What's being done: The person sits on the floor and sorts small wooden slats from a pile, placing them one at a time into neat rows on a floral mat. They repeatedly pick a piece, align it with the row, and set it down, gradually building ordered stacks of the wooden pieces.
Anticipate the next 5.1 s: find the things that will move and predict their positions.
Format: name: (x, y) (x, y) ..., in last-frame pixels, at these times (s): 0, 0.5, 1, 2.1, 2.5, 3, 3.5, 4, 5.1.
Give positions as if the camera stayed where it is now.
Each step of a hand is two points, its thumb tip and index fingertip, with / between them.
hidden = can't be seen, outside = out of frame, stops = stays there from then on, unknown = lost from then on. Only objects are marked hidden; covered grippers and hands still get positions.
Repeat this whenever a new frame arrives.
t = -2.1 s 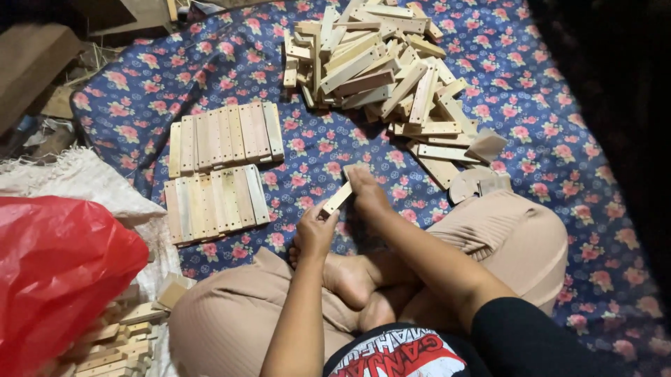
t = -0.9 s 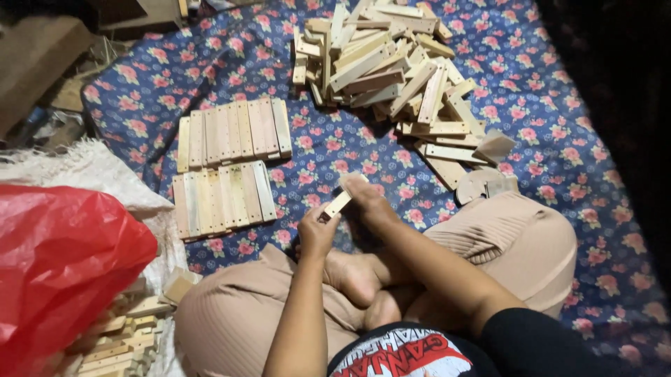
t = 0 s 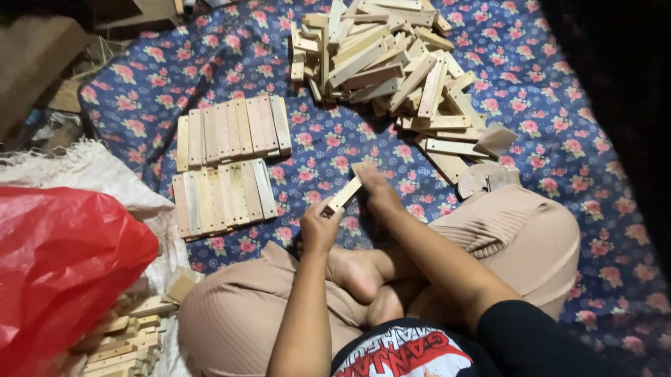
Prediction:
small piece of sandpaper: (363, 170) (360, 171) (361, 168) (335, 186) (327, 189) (350, 173) (322, 195) (316, 202) (362, 167)
left hand: (341, 214)/(332, 200) (343, 215)/(332, 202) (341, 214)/(330, 201) (334, 211)/(331, 207) (331, 207)/(327, 207) (338, 210)/(328, 199) (328, 214)/(328, 215) (321, 221)/(325, 216) (337, 207)/(333, 200)
right hand: (373, 191)/(357, 172) (370, 194)/(356, 171) (371, 194)/(357, 168) (340, 193)/(331, 194) (338, 210)/(327, 194) (354, 174)/(341, 178) (329, 200)/(321, 197) (332, 230)/(316, 206) (373, 192)/(358, 167)

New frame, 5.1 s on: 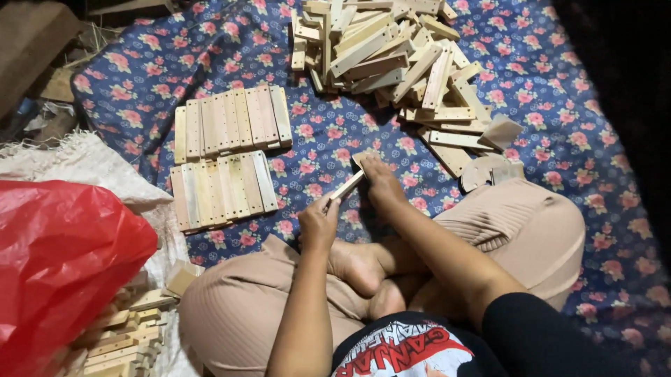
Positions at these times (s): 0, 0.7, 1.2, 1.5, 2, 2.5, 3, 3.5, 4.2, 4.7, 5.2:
pale wooden slat with holes: (347, 185) (344, 186) (344, 189) (348, 188) (330, 165) (333, 186) (343, 182) stops
small piece of sandpaper: (365, 159) (346, 169) (357, 162) (366, 164) (350, 176) (347, 172) (325, 179) (322, 184) (351, 168) (356, 168) (344, 170)
left hand: (339, 201)/(335, 193) (337, 202)/(333, 194) (338, 205)/(332, 195) (336, 204)/(333, 194) (324, 195)/(318, 189) (322, 195)/(318, 186) (323, 193)/(325, 189) (319, 194)/(320, 188) (317, 192)/(319, 186) (325, 193)/(326, 190) (326, 192)/(327, 186)
right hand: (375, 185)/(360, 160) (351, 184)/(342, 167) (367, 186)/(356, 166) (383, 186)/(364, 163) (354, 191)/(347, 163) (352, 172)/(338, 171) (338, 204)/(323, 182) (337, 205)/(318, 186) (353, 169)/(345, 166) (359, 170)/(347, 177) (346, 184)/(340, 168)

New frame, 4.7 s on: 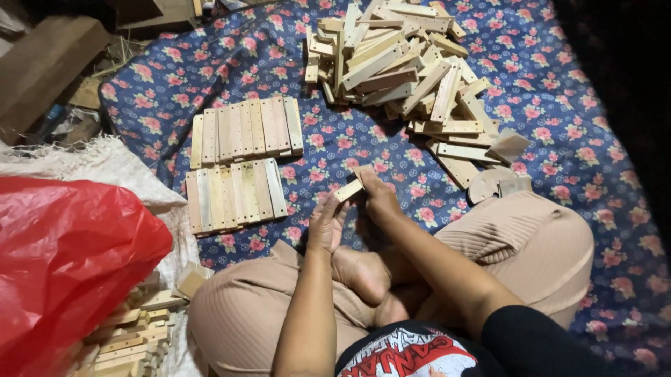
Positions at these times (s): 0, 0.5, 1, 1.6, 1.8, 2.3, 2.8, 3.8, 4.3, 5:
pale wooden slat with holes: (349, 190) (349, 189) (360, 183) (359, 191) (365, 185) (363, 185) (348, 188) (353, 192) (347, 199) (277, 189)
small piece of sandpaper: (364, 174) (352, 175) (338, 184) (368, 173) (338, 186) (338, 189) (351, 177) (370, 172) (365, 170) (283, 207)
left hand: (333, 198)/(334, 195) (335, 196)/(335, 191) (336, 200)/(335, 194) (335, 201)/(336, 197) (336, 204)/(337, 198) (334, 203)/(334, 199) (324, 198)/(325, 196) (345, 208)/(339, 201) (347, 209)/(340, 202) (267, 212)/(265, 210)
right hand: (367, 176)/(354, 182) (353, 189)/(348, 174) (351, 208)/(334, 186) (366, 195)/(368, 173) (348, 191)/(336, 191) (351, 219)/(336, 191) (354, 190)/(348, 181) (373, 174)/(368, 182) (385, 192)/(364, 169) (271, 193)/(277, 187)

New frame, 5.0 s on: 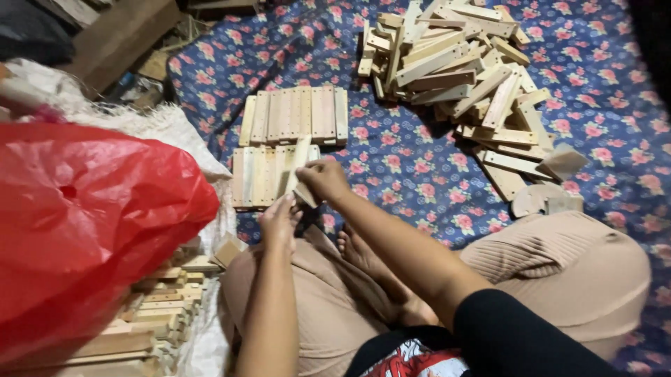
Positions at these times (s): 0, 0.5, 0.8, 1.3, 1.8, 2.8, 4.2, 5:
pale wooden slat with holes: (298, 168) (259, 183) (261, 184) (263, 182) (237, 178) stops
tan wooden slat with holes: (481, 92) (481, 92) (481, 92) (481, 92) (481, 92) (386, 176) (376, 180) (380, 179)
small piece of sandpaper: (305, 192) hidden hidden hidden (425, 147) (410, 154) (396, 163) (397, 166)
left hand: (289, 196)/(288, 194) (257, 211)/(254, 212) (254, 208)/(252, 214) (258, 210)/(246, 217) (425, 155)/(421, 143) (364, 197)/(361, 194) (355, 194)/(356, 187) (361, 193)/(364, 186)
right hand: (295, 177)/(301, 172) (261, 190)/(266, 178) (265, 197)/(263, 176) (269, 198)/(266, 176) (427, 149)/(432, 144) (416, 169)/(403, 156) (396, 182)/(390, 161) (397, 196)/(396, 163)

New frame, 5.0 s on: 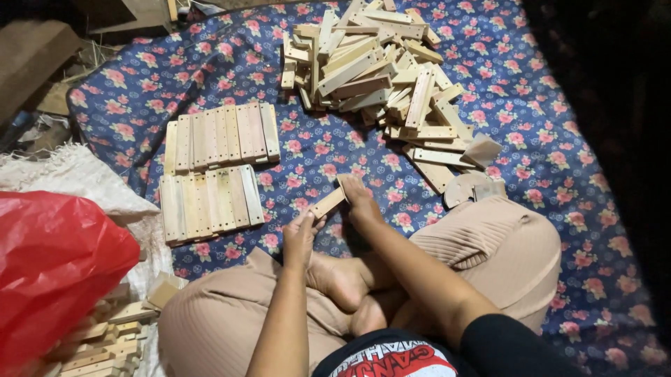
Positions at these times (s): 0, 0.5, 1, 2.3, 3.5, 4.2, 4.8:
small piece of sandpaper: (346, 182) (331, 188) (315, 203) (343, 178) (354, 177) (328, 188) (350, 180)
left hand: (311, 214)/(314, 206) (311, 210)/(314, 204) (312, 216)/(315, 210) (309, 209)/(310, 201) (325, 207)/(320, 202) (329, 210)/(323, 203) (329, 213)/(324, 205)
right hand: (349, 213)/(345, 180) (333, 186)/(323, 201) (333, 240)/(311, 206) (353, 208)/(340, 177) (367, 199)/(347, 175) (332, 216)/(327, 194) (353, 195)/(344, 182)

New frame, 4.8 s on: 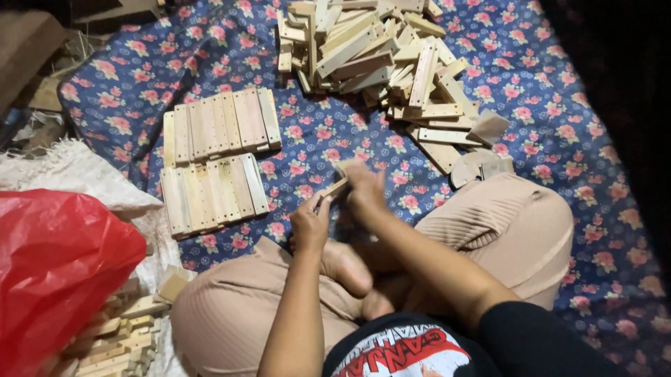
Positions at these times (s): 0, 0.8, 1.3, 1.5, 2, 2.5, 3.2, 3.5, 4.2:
small piece of sandpaper: (349, 168) (356, 165) (315, 186) (350, 167) (355, 167) (357, 169) (337, 175) (330, 181) (345, 173)
left hand: (329, 202)/(323, 194) (330, 201)/(326, 195) (321, 207)/(322, 204) (326, 203)/(321, 195) (334, 202)/(322, 187) (318, 193)/(314, 184) (320, 192)/(319, 184) stops
right hand: (353, 183)/(343, 170) (361, 184)/(350, 171) (328, 207)/(312, 191) (355, 169)/(353, 173) (363, 181)/(358, 172) (351, 193)/(346, 171) (335, 185)/(333, 175) (339, 208)/(325, 184) (350, 174)/(332, 183)

